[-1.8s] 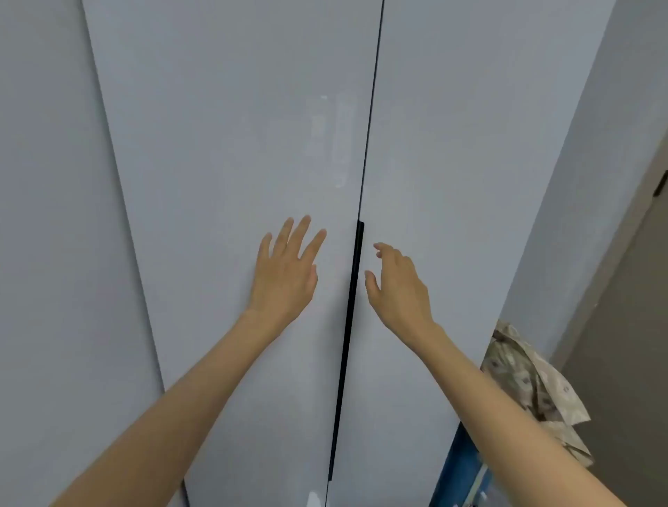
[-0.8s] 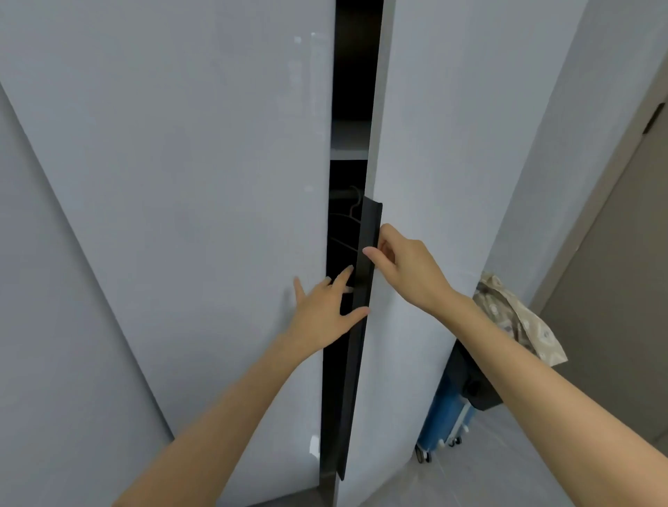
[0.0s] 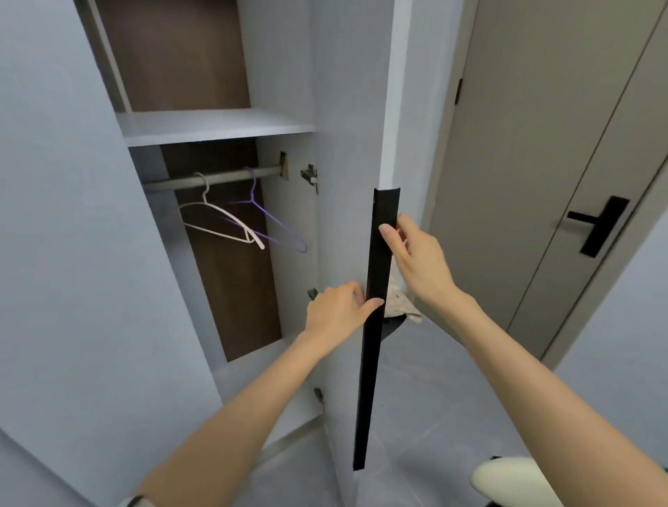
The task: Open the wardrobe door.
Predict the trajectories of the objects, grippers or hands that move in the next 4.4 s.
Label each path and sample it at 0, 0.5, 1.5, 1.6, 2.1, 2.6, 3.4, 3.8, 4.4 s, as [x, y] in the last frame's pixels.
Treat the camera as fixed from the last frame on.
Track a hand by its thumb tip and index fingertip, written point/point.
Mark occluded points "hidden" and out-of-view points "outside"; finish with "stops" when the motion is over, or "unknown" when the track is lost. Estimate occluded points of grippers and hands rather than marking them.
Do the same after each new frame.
white wardrobe door with black handle: [350, 235] [375, 220] [311, 232] stops
plain white wardrobe door: [78, 272] [78, 272] [78, 272] [78, 272] outside [25, 278] outside outside outside
left hand: [381, 298]/[357, 302] [409, 295]/[406, 287] [136, 278]/[76, 238] [138, 276]/[79, 234] [155, 284]/[91, 243] [156, 313]/[66, 291] outside outside outside
right hand: [384, 225]/[402, 246] [440, 226]/[439, 223] [145, 235]/[157, 209] [134, 227]/[153, 202] [130, 222]/[146, 206] [90, 258]/[118, 261] outside outside [54, 317]/[58, 312]

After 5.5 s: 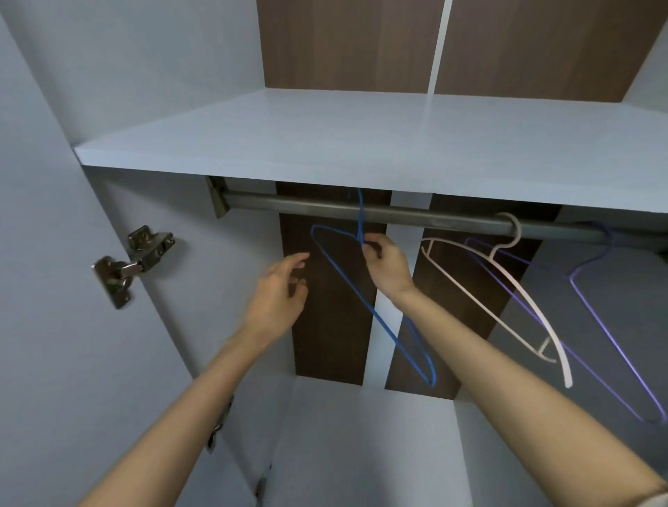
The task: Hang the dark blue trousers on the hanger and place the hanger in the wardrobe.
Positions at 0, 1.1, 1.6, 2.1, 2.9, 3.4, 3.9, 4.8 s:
blue hanger: [371, 287] outside hidden hidden hidden hidden hidden hidden
left hand: [300, 282]/[306, 253] outside unknown
right hand: [367, 244]/[363, 236] outside unknown

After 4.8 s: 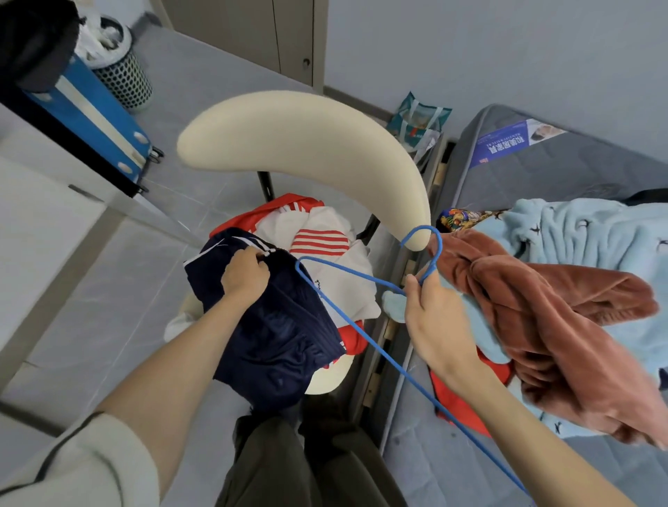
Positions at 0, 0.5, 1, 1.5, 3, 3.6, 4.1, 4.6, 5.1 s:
blue hanger: [402, 324] [362, 321] [266, 296] outside outside outside outside hidden hidden
dark blue trousers: [269, 324] [269, 332] [216, 340] outside outside outside outside outside outside
left hand: [258, 261]/[258, 252] [282, 272]/[282, 261] [146, 250]/[160, 219] outside unknown
right hand: [410, 277]/[413, 281] [366, 274]/[367, 288] [277, 227]/[284, 266] outside outside outside outside unknown

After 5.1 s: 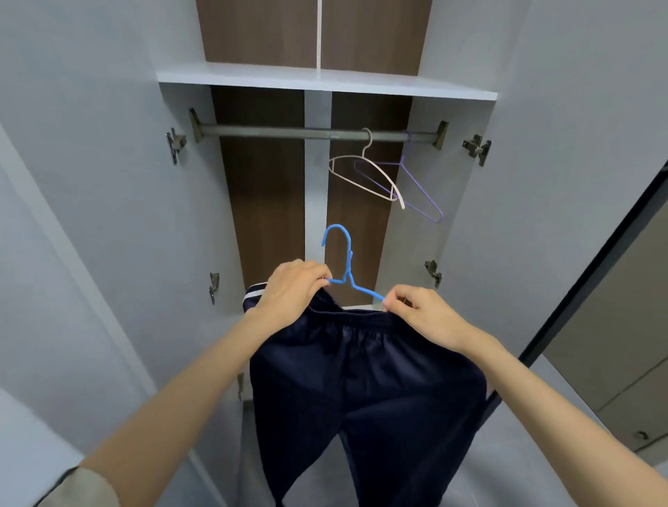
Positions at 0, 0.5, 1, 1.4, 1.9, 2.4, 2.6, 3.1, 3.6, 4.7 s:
blue hanger: [350, 291] [342, 208] [323, 179] [337, 166] [334, 177] [304, 180] [280, 181] [247, 180] [250, 171] [251, 166]
dark blue trousers: [360, 392] [351, 302] [341, 268] [334, 250] [325, 252] [313, 253] [294, 257] [246, 266] [251, 265] [253, 239]
pale pink hanger: [365, 176] [365, 176] [365, 176] [365, 176] [365, 176] [365, 176] [365, 176] [365, 176] [365, 176] [369, 190]
left hand: [324, 274]/[327, 279] [316, 208]/[315, 191] [287, 177]/[286, 162] [282, 152]/[282, 126] [277, 154]/[280, 128] [260, 171]/[257, 162] [268, 187]/[262, 187] [244, 195]/[243, 197] [269, 183]/[260, 166] [347, 176]/[346, 167]
right hand: [386, 299]/[387, 316] [372, 208]/[366, 215] [340, 178]/[332, 180] [338, 160]/[332, 160] [328, 174]/[329, 173] [298, 176]/[299, 175] [275, 175]/[276, 175] [245, 171]/[246, 174] [307, 172]/[301, 171] [370, 156]/[369, 161]

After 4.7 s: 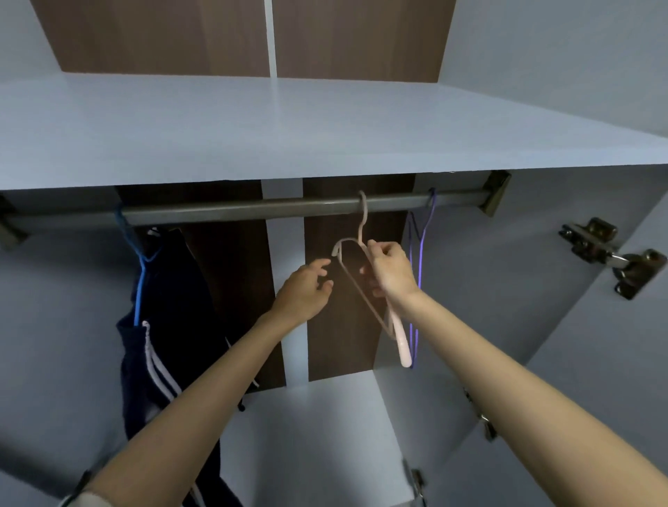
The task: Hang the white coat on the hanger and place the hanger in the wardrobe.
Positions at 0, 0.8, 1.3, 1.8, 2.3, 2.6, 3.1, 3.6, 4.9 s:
pale pink hanger: [371, 287] [404, 344] outside outside hidden hidden hidden hidden hidden
left hand: [331, 278]/[329, 256] [369, 318]/[374, 311] outside outside unknown
right hand: [372, 243]/[370, 249] [429, 323]/[435, 335] outside unknown

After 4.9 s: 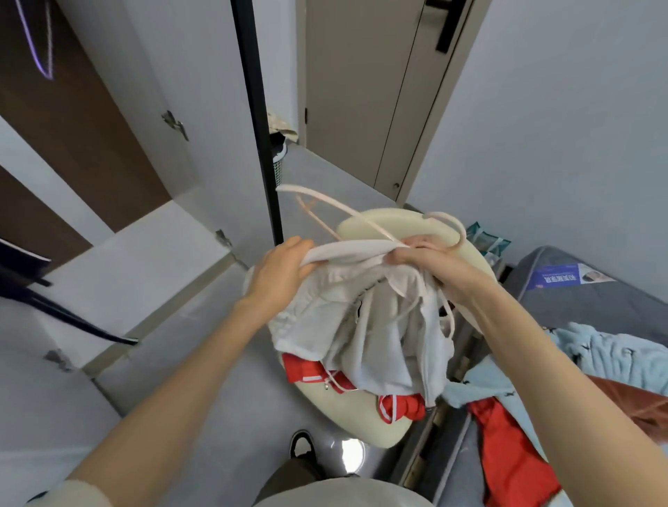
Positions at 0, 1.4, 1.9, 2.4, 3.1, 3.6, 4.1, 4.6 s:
pale pink hanger: [376, 230] [409, 276] [387, 303] [341, 302] [335, 294] [343, 281] [341, 290] [326, 302]
white coat with red stripes: [365, 314] [367, 329] [367, 329] [367, 329] [362, 333] [369, 313] [369, 329] [367, 326]
left hand: [321, 259]/[310, 260] [379, 276]/[387, 283] [356, 309]/[359, 307] [318, 279]/[325, 289] [323, 281]/[322, 291] [346, 259]/[340, 271] [348, 265]/[342, 278] [334, 268]/[338, 277]
right hand: [382, 260]/[390, 264] [421, 299]/[416, 299] [384, 324]/[377, 323] [391, 313]/[385, 315] [402, 285]/[405, 281] [396, 240]/[402, 253] [391, 288]/[384, 286] [355, 293]/[350, 291]

